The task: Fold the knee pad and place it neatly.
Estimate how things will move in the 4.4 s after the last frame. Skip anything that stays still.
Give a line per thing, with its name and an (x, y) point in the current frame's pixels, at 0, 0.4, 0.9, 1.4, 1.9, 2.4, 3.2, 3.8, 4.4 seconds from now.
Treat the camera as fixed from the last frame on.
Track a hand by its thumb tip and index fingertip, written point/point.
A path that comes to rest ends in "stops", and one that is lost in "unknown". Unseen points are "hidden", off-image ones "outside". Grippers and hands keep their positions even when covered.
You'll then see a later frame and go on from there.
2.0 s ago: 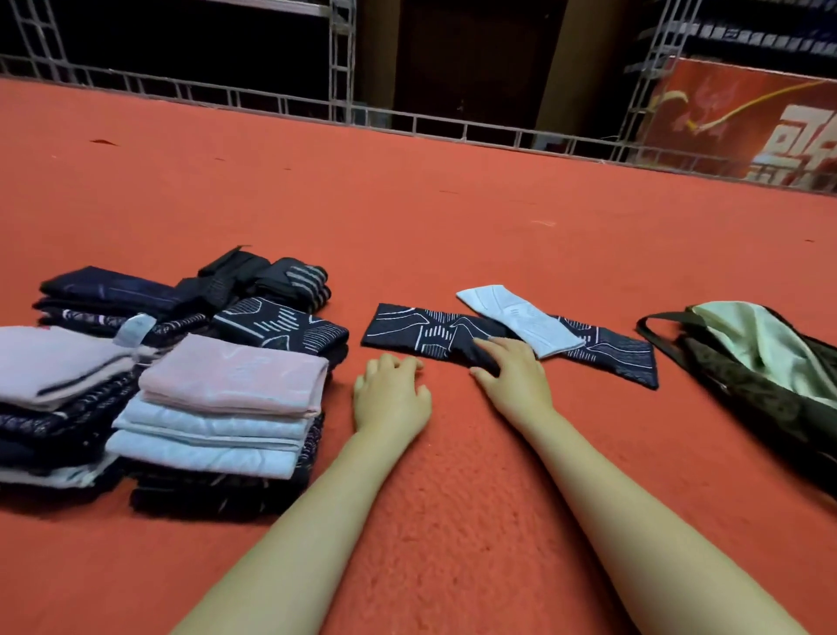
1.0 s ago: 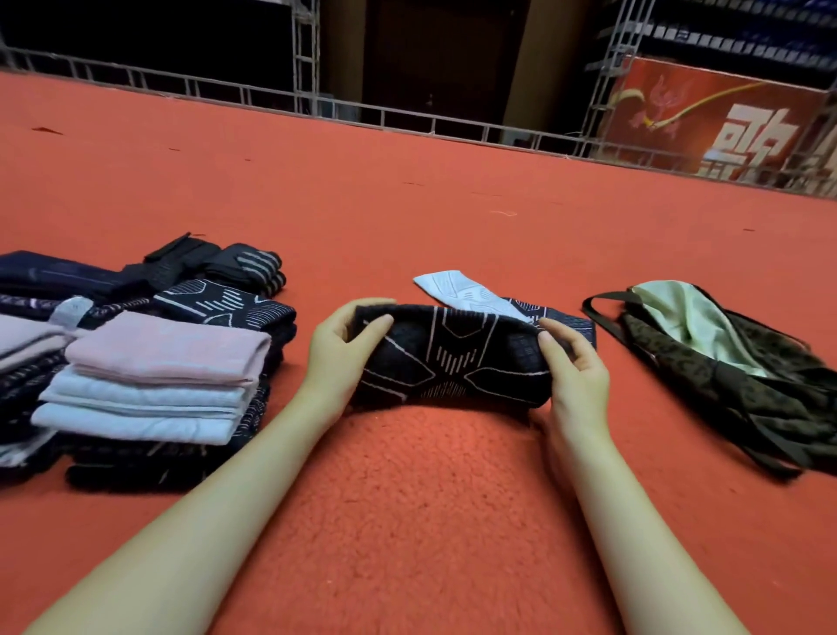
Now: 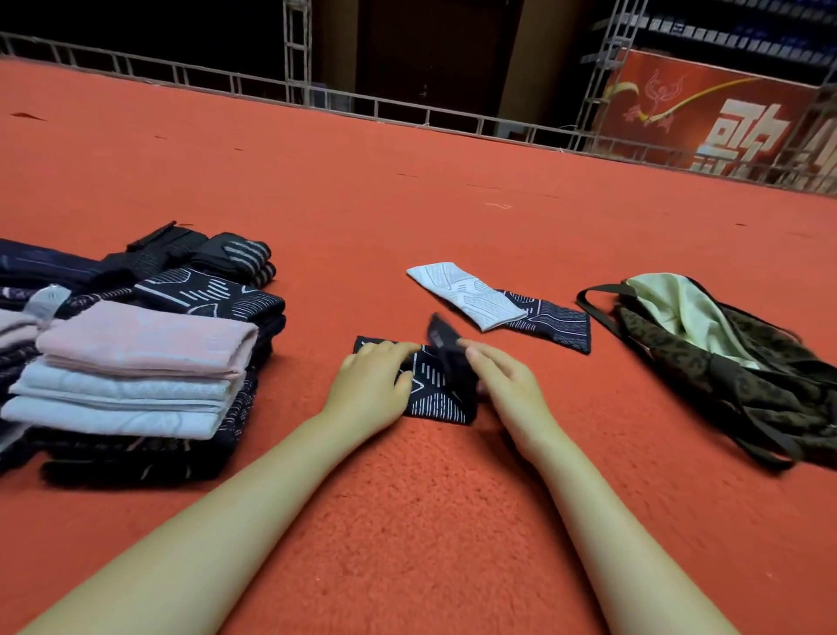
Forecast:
black knee pad with white lines: (432, 382) (428, 376) (430, 375) (440, 378) (410, 379) (422, 374) (200, 290) (187, 283) (187, 283)
left hand: (408, 366)/(419, 339) (416, 359)/(416, 330) (418, 372)/(420, 344) (433, 363)/(441, 338) (390, 361)/(379, 323) (389, 353)/(393, 314) (164, 282)/(172, 254) (391, 302)/(405, 294) (403, 357)/(409, 344)
right hand: (467, 354)/(453, 345) (444, 390)/(446, 353) (447, 385)/(456, 336) (460, 364)/(449, 342) (408, 398)/(433, 341) (447, 371)/(453, 335) (234, 288)/(255, 268) (472, 354)/(476, 344) (471, 326)/(488, 301)

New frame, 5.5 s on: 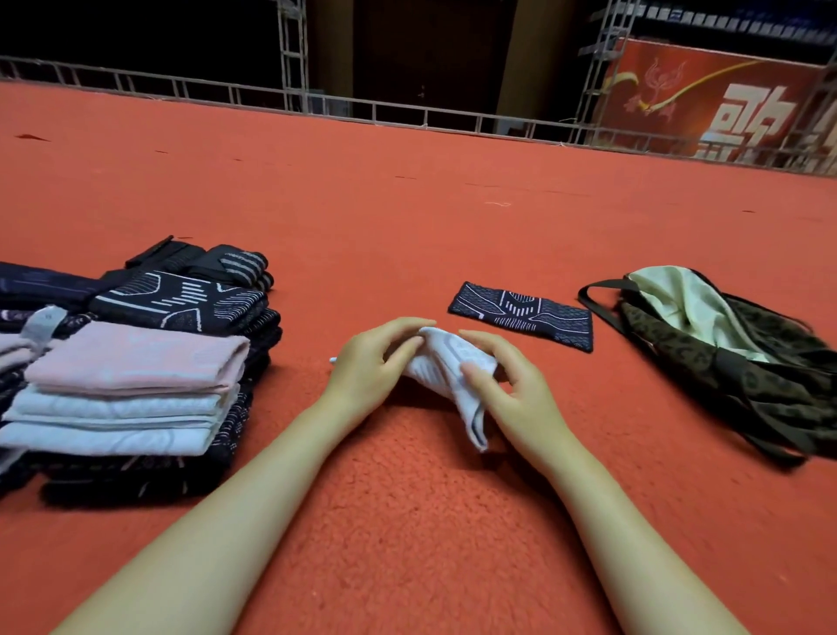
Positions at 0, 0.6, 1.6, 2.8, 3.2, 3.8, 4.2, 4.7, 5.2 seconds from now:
light blue knee pad: (445, 367) (467, 363) (456, 386) (454, 382) (442, 379) (431, 378) (435, 380) (337, 332) outside
left hand: (416, 339)/(433, 324) (402, 357)/(410, 334) (456, 392)/(457, 370) (442, 378)/(445, 355) (424, 344)/(431, 324) (413, 361)/(406, 325) (414, 364)/(414, 331) (266, 313)/(270, 231) outside
right hand: (464, 363)/(452, 339) (530, 350)/(528, 330) (515, 369)/(529, 329) (469, 380)/(460, 354) (463, 386)/(442, 362) (440, 397)/(443, 353) (457, 390)/(450, 349) (337, 354)/(329, 302) outside

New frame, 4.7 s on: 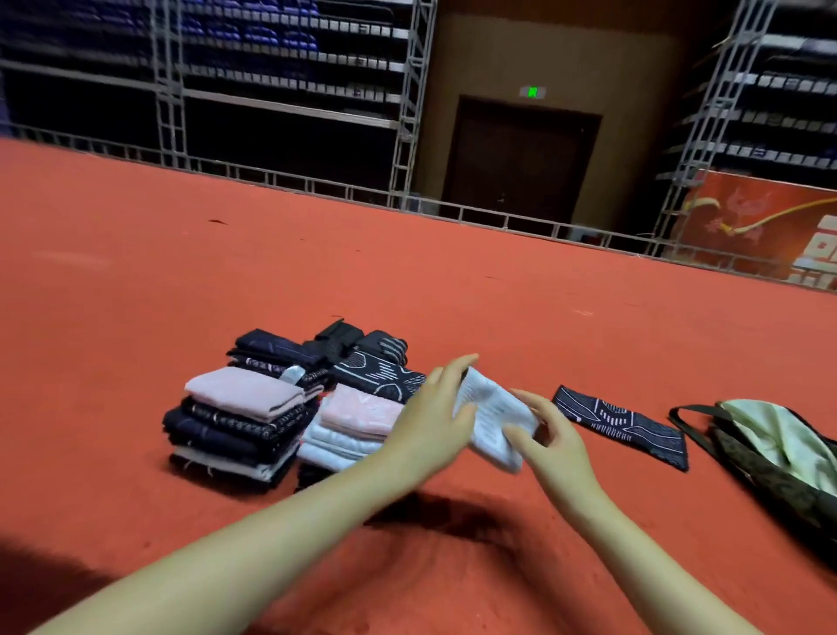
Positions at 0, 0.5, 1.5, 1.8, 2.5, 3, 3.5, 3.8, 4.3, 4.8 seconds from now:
light blue knee pad: (494, 418) (269, 382) (293, 380) stops
black knee pad with purple lines: (619, 424) (619, 424) (619, 424) (611, 419) (591, 471) (601, 464) (589, 491) (577, 482) (574, 478) (604, 474)
left hand: (467, 399)/(476, 348) (249, 365)/(258, 349) (561, 461)/(562, 452) (554, 457)/(557, 448) (551, 441)/(564, 433) (533, 408)/(538, 396) (567, 449)/(569, 439) (560, 451)/(565, 443) (560, 462)/(555, 421) (589, 474)/(595, 445)
right hand: (510, 435)/(502, 397) (278, 376)/(279, 361) (626, 476)/(631, 458) (615, 435)/(615, 416) (613, 476)/(608, 453) (665, 452)/(661, 442) (635, 490)/(644, 458) (607, 474)/(588, 459) (582, 486)/(590, 449) (620, 466)/(601, 441)

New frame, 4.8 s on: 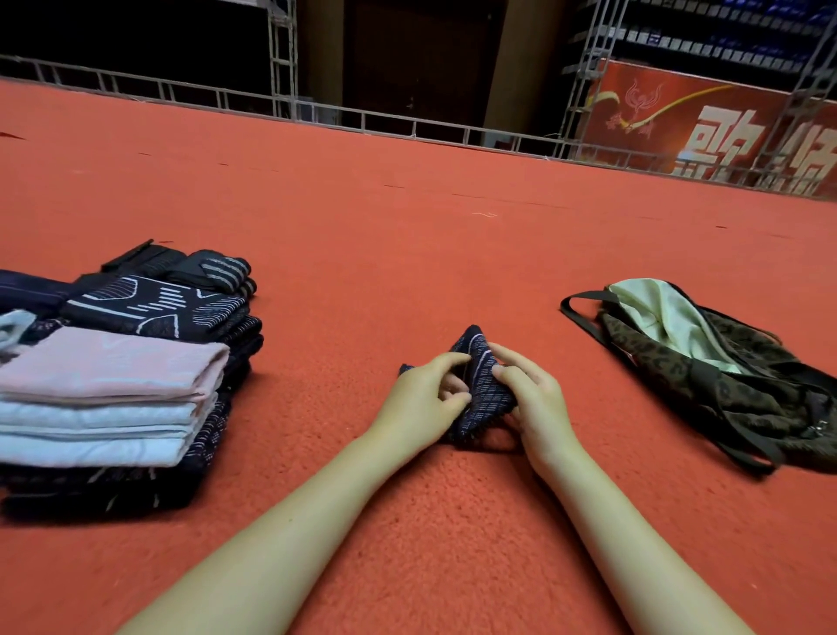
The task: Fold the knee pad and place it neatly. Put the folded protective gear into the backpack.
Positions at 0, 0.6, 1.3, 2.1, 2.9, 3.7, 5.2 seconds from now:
black knee pad with purple lines: (473, 386) (428, 396) (106, 242) outside outside stops
leopard-print backpack: (706, 367) (706, 367) (706, 367) (706, 367) (706, 367) (715, 365) (513, 546)
left hand: (465, 387)/(472, 352) (405, 372)/(395, 341) (18, 202)/(22, 143) outside outside/(5, 180) (617, 331)/(608, 325) (337, 478)/(355, 435)
right hand: (495, 373)/(476, 347) (433, 406)/(451, 359) (146, 255)/(148, 213) outside/(7, 273) (170, 224)/(158, 215) (772, 372)/(785, 365) (645, 435)/(650, 479)

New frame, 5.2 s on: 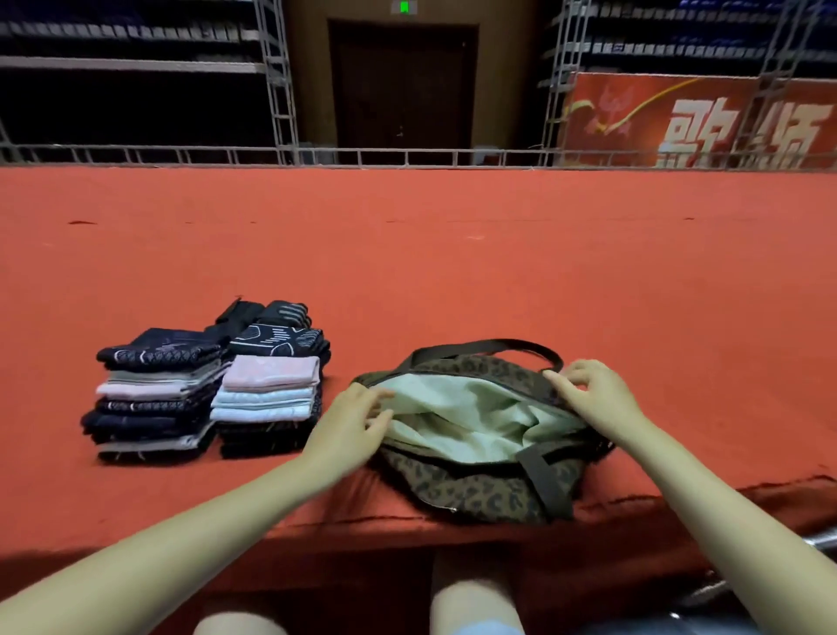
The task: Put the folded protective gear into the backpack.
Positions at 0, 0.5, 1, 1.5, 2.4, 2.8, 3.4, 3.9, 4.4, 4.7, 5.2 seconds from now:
black knee pad with purple lines: (157, 355) (157, 355) (157, 355) (157, 355) (157, 355) (157, 355) (146, 363) (301, 297) (444, 382) (431, 374) (390, 374)
leopard-print backpack: (481, 439) (468, 431) (465, 346) (461, 390) (440, 396) (438, 387) (438, 387) (438, 387) (453, 405) (445, 396) (435, 396)
left hand: (388, 410)/(394, 392) (374, 388)/(358, 371) (388, 269)/(390, 253) (432, 334)/(433, 319) (382, 343)/(390, 327) (188, 333)/(194, 316) (133, 367)/(116, 339) (281, 275)/(261, 247) (395, 353)/(385, 348) (381, 340)/(391, 331) (369, 343)/(375, 318)
right hand: (547, 376)/(555, 400) (476, 374)/(468, 375) (519, 243)/(511, 231) (495, 297)/(489, 294) (448, 389)/(442, 382) (267, 334)/(261, 330) (147, 366)/(148, 350) (307, 296)/(316, 246) (454, 388)/(449, 369) (438, 382)/(436, 365) (394, 364)/(404, 351)

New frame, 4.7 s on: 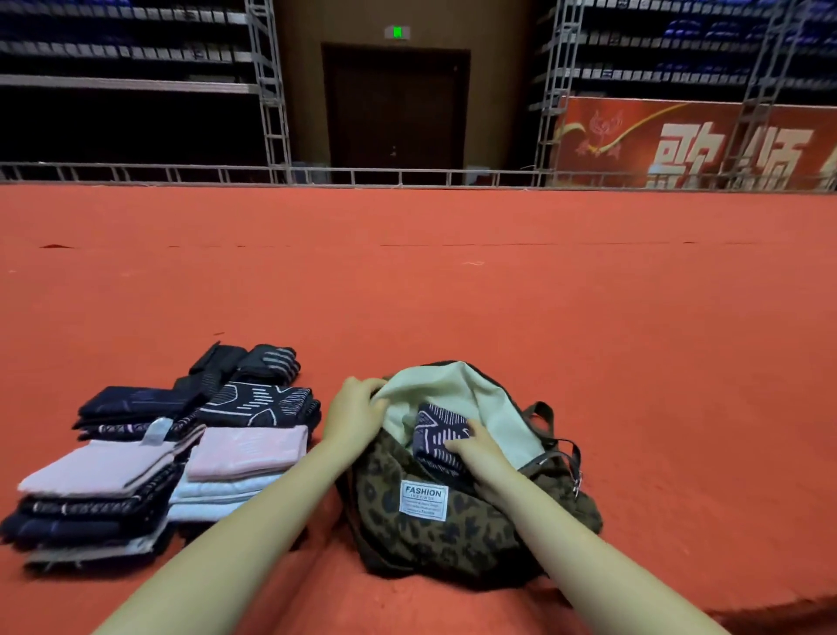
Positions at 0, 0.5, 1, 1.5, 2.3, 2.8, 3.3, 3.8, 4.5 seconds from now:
black knee pad with purple lines: (441, 439) (391, 438) stops
leopard-print backpack: (460, 475) (449, 478) (450, 479) (448, 481) (448, 481) (448, 481) (448, 481) (448, 481) (469, 498)
pink and black knee pad bundle: (99, 470) (99, 470) (99, 470) (99, 470) (68, 501) (142, 404) (445, 403) (443, 444) (465, 465)
left hand: (382, 400)/(393, 387) (368, 405)/(375, 375) (412, 454)/(422, 430) (226, 407)/(244, 388) (78, 513)/(72, 469) (122, 391)/(82, 354) (401, 385)/(403, 356) (430, 454)/(433, 427) (447, 477)/(450, 457)
right hand: (449, 450)/(446, 427) (397, 428)/(408, 409) (484, 472)/(485, 433) (288, 416)/(284, 391) (95, 496)/(105, 479) (179, 403)/(186, 352) (446, 402)/(458, 372) (450, 445)/(459, 417) (530, 520)/(525, 511)

